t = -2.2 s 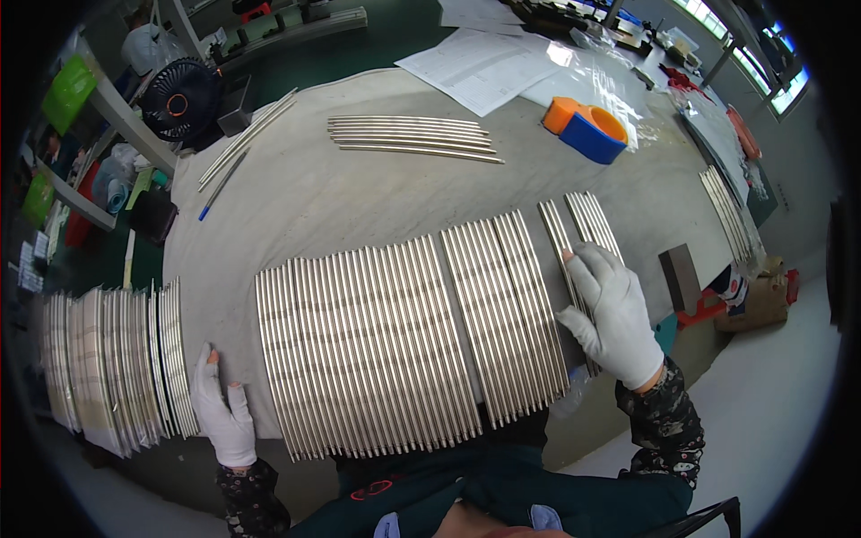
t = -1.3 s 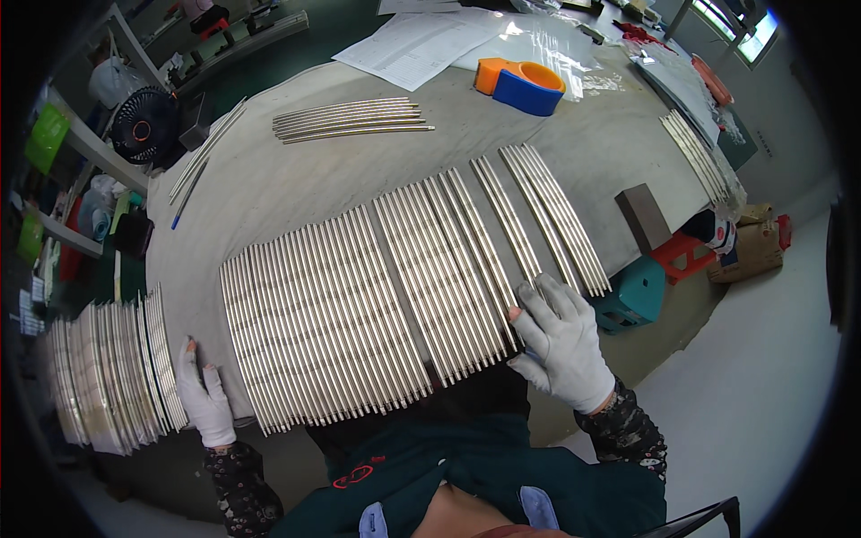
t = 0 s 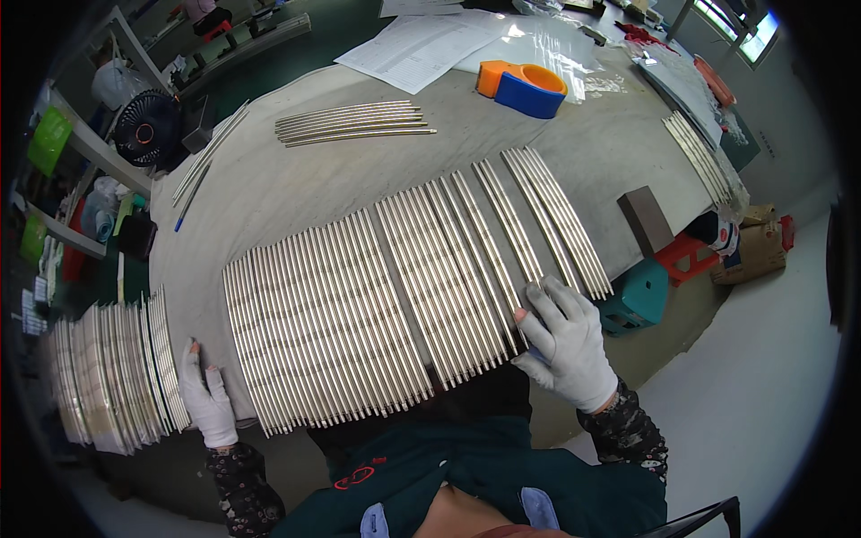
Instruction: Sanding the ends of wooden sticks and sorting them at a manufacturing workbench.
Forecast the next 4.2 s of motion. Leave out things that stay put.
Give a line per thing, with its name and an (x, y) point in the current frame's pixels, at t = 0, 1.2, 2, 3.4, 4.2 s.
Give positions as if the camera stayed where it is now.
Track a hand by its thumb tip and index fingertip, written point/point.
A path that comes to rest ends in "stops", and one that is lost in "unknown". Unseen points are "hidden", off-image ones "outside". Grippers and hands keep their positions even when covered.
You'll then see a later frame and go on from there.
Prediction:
shiny metal rod: (490, 256) (528, 186) (371, 154) (353, 145) (348, 149)
right hand: (519, 362)/(523, 317) (624, 221)/(610, 207) (455, 152)/(448, 138) (436, 141)/(439, 137) (445, 158)/(438, 155)

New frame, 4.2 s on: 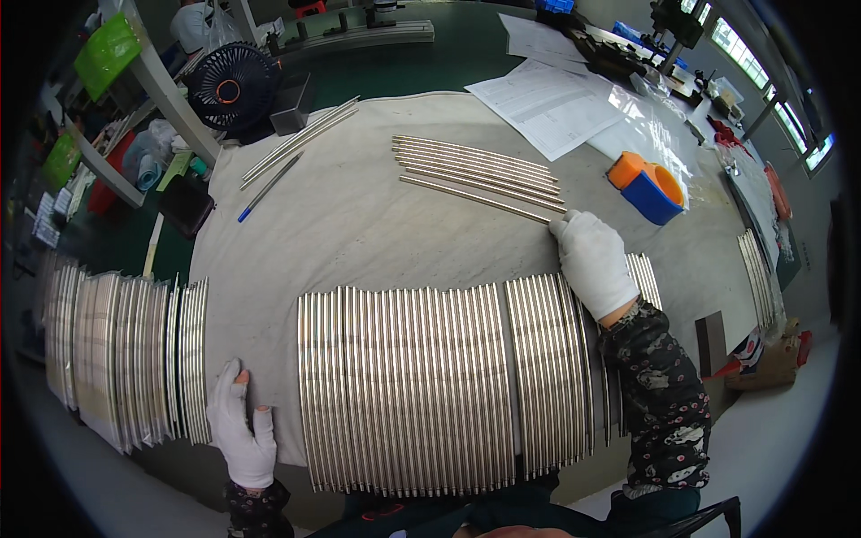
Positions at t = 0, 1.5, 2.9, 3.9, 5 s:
shiny metal rod: (475, 198) (497, 194) stops
batch of shiny metal rods: (549, 374) (549, 374) (549, 374) (573, 361) (585, 369)
left hand: (263, 407)/(239, 374) (242, 377)/(230, 352) (242, 375)/(232, 354) stops
right hand: (564, 237)/(557, 232) (558, 463)/(584, 403) (543, 479)/(559, 426) (528, 482)/(542, 431) (510, 492)/(530, 443)

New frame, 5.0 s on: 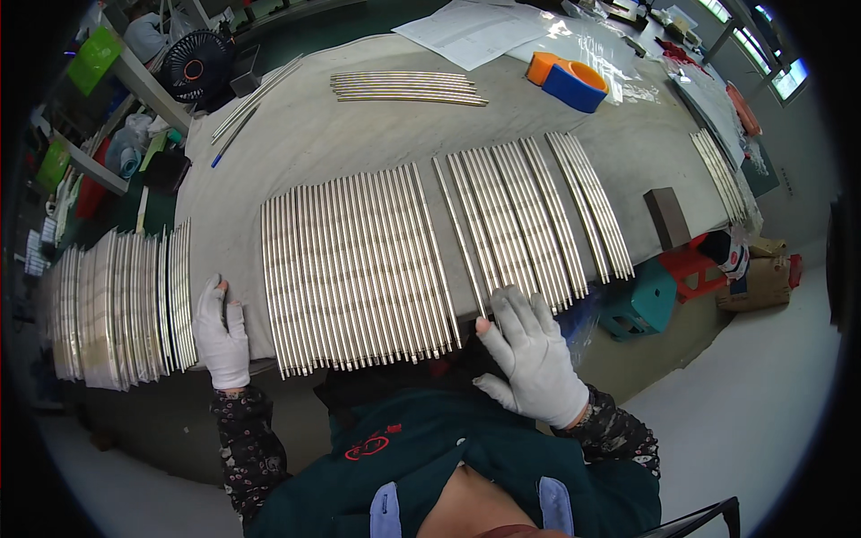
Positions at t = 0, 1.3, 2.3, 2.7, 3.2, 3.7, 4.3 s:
shiny metal rod: hidden (484, 241) (483, 245) (486, 241) (524, 232) (535, 222) (512, 224)
small batch of shiny metal rods: (428, 256) (455, 250) stops
left hand: (229, 303)/(220, 287) (229, 303)/(219, 286) (230, 302)/(221, 285) (225, 294)/(214, 273) (402, 251)/(406, 211) (407, 219)/(408, 196) (348, 137)/(341, 123)
right hand: (478, 377)/(484, 316) (490, 367)/(493, 310) (506, 325)/(509, 309) (510, 334)/(523, 316) (588, 294)/(581, 279) (585, 298)/(587, 280) (512, 317)/(520, 273)

